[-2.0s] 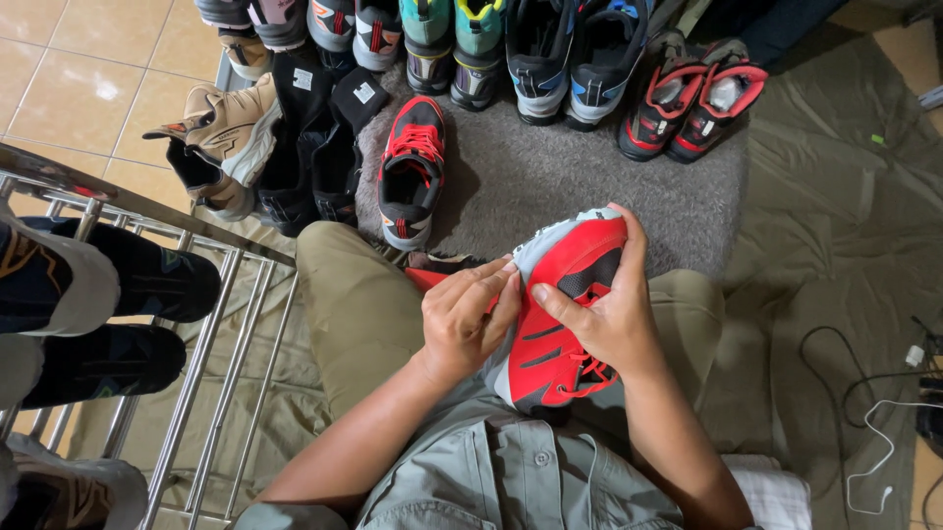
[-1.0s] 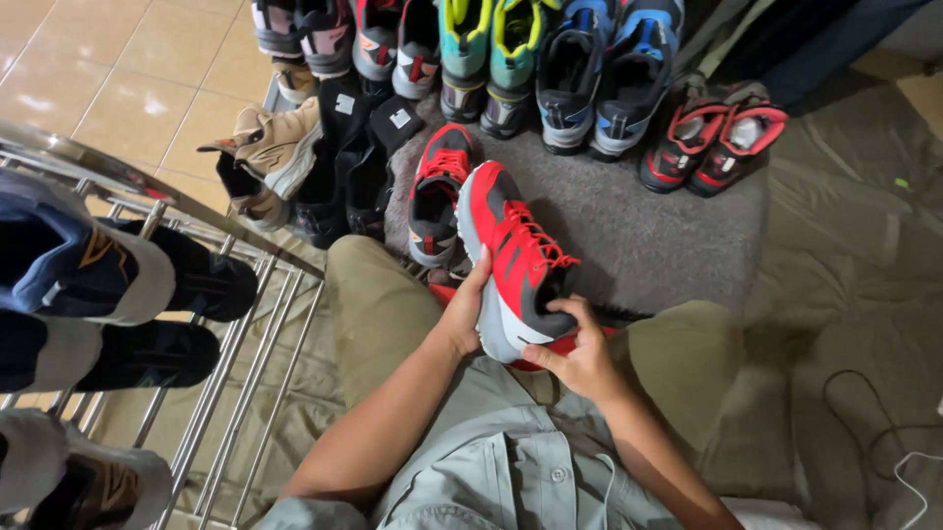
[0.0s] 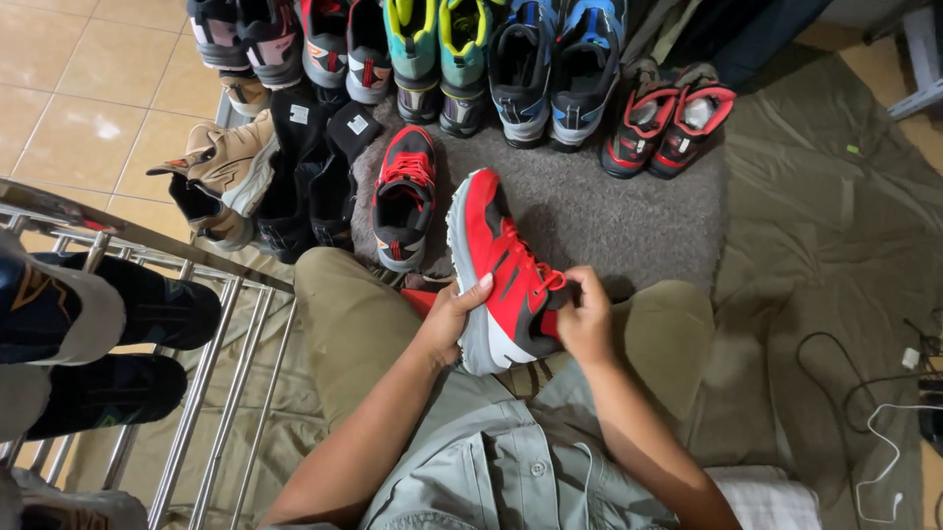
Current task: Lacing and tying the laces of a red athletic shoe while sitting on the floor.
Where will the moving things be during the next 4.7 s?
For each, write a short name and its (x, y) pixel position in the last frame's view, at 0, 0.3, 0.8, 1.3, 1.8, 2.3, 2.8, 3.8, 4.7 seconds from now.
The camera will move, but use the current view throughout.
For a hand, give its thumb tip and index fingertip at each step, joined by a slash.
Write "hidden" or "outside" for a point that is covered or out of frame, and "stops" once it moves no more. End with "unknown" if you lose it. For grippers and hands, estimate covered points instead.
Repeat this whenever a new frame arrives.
red athletic shoe with grey sole: (501, 272) (502, 276) (505, 273) (492, 268) (537, 236) (585, 268) (597, 271) (593, 285) (580, 267)
left hand: (495, 274)/(494, 276) (496, 275)/(495, 281) (501, 271)/(498, 279) (493, 260)/(491, 266) (545, 309)/(493, 235) (593, 252)/(566, 163) (617, 273)/(580, 180) (638, 344)/(615, 263) (611, 296)/(579, 186)
right hand: (560, 291)/(555, 283) (553, 282)/(550, 290) (561, 285)/(564, 273) (591, 278)/(594, 270) (608, 288)/(563, 271) (645, 280)/(589, 264) (649, 299)/(594, 290) (649, 306)/(585, 311) (620, 281)/(549, 301)

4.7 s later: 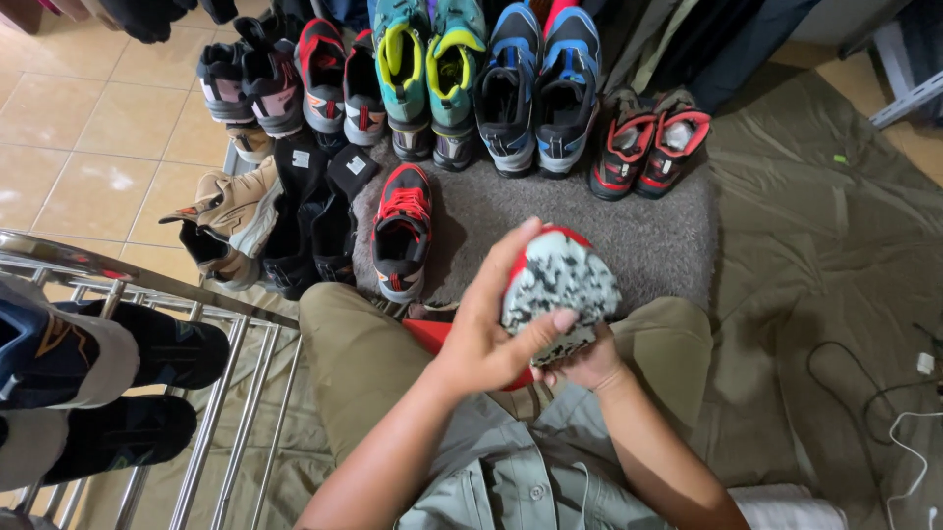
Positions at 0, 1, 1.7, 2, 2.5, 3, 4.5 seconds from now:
red athletic shoe with grey sole: (560, 294) (522, 253) (568, 259) (563, 265) (566, 267) (540, 282) (464, 297)
left hand: (577, 320)/(539, 222) (558, 292)/(467, 205) (601, 329)/(495, 222) (581, 326)/(509, 224) (606, 341)/(506, 213) (577, 322)/(504, 225) (463, 264)/(443, 253)
right hand: (606, 306)/(540, 329) (621, 294)/(552, 283) (593, 316)/(559, 324) (593, 318)/(560, 321) (618, 347)/(582, 338) (602, 325)/(570, 308) (532, 354)/(544, 296)

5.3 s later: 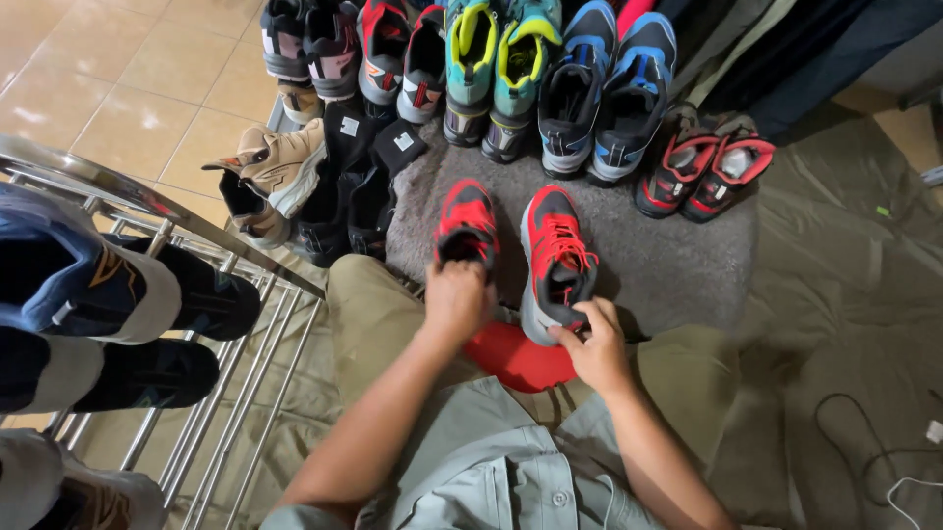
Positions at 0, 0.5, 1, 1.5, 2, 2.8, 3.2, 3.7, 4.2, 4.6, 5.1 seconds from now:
red athletic shoe with grey sole: (557, 265) (579, 276) (603, 246) (603, 246) (603, 246) (603, 246) (603, 246) (603, 246) (585, 269) (584, 263) (556, 261)
red athletic shoe with grey sole: (467, 236) (500, 292) (502, 291) (531, 336) (581, 355) (613, 351) (616, 349) (591, 319) (507, 258) (515, 249) (507, 247)
left hand: (489, 295)/(479, 283) (468, 293)/(464, 271) (462, 249)/(431, 249) (513, 260)/(518, 228) (555, 268)/(565, 259) (610, 314)/(596, 266) (614, 313)/(595, 266) (570, 405)/(557, 295) (498, 271)/(487, 249) (548, 308)/(539, 269) (557, 278)/(549, 281)
right hand: (549, 332)/(572, 311) (577, 311)/(594, 294) (529, 304)/(528, 303) (580, 386)/(590, 379) (607, 310)/(608, 268) (643, 320)/(661, 284) (645, 322)/(667, 285) (642, 284)/(650, 273) (557, 336)/(576, 299) (562, 329)/(578, 305) (564, 331)/(579, 302)

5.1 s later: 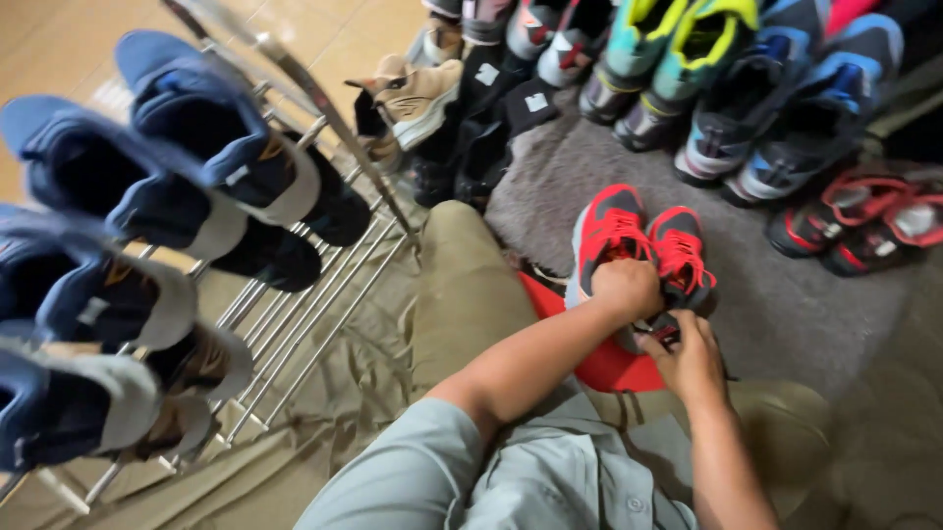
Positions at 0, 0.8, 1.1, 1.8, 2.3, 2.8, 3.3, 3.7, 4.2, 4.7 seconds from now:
red athletic shoe with grey sole: (679, 265) (338, 396) (295, 450) (305, 347) (322, 298) hidden hidden hidden hidden hidden
red athletic shoe with grey sole: (609, 243) (309, 337) (260, 506) (291, 375) (299, 325) (303, 316) hidden hidden hidden hidden
left hand: (651, 290)/(640, 290) (301, 420)/(260, 426) (275, 470)/(277, 473) (328, 382)/(323, 392) (325, 311)/(324, 320) (330, 291)/(330, 300) (336, 278)/(321, 283) (345, 282)/(316, 285) (358, 302)/(353, 306) (402, 275)/(394, 270)
right hand: (642, 343)/(667, 320) (651, 322)/(685, 300) (631, 328)/(662, 303) (619, 326)/(643, 300) (606, 314)/(620, 286) (602, 316)/(613, 288) (613, 324)/(621, 297) (615, 330)/(623, 306) (615, 331)/(620, 319) (623, 336)/(628, 325)

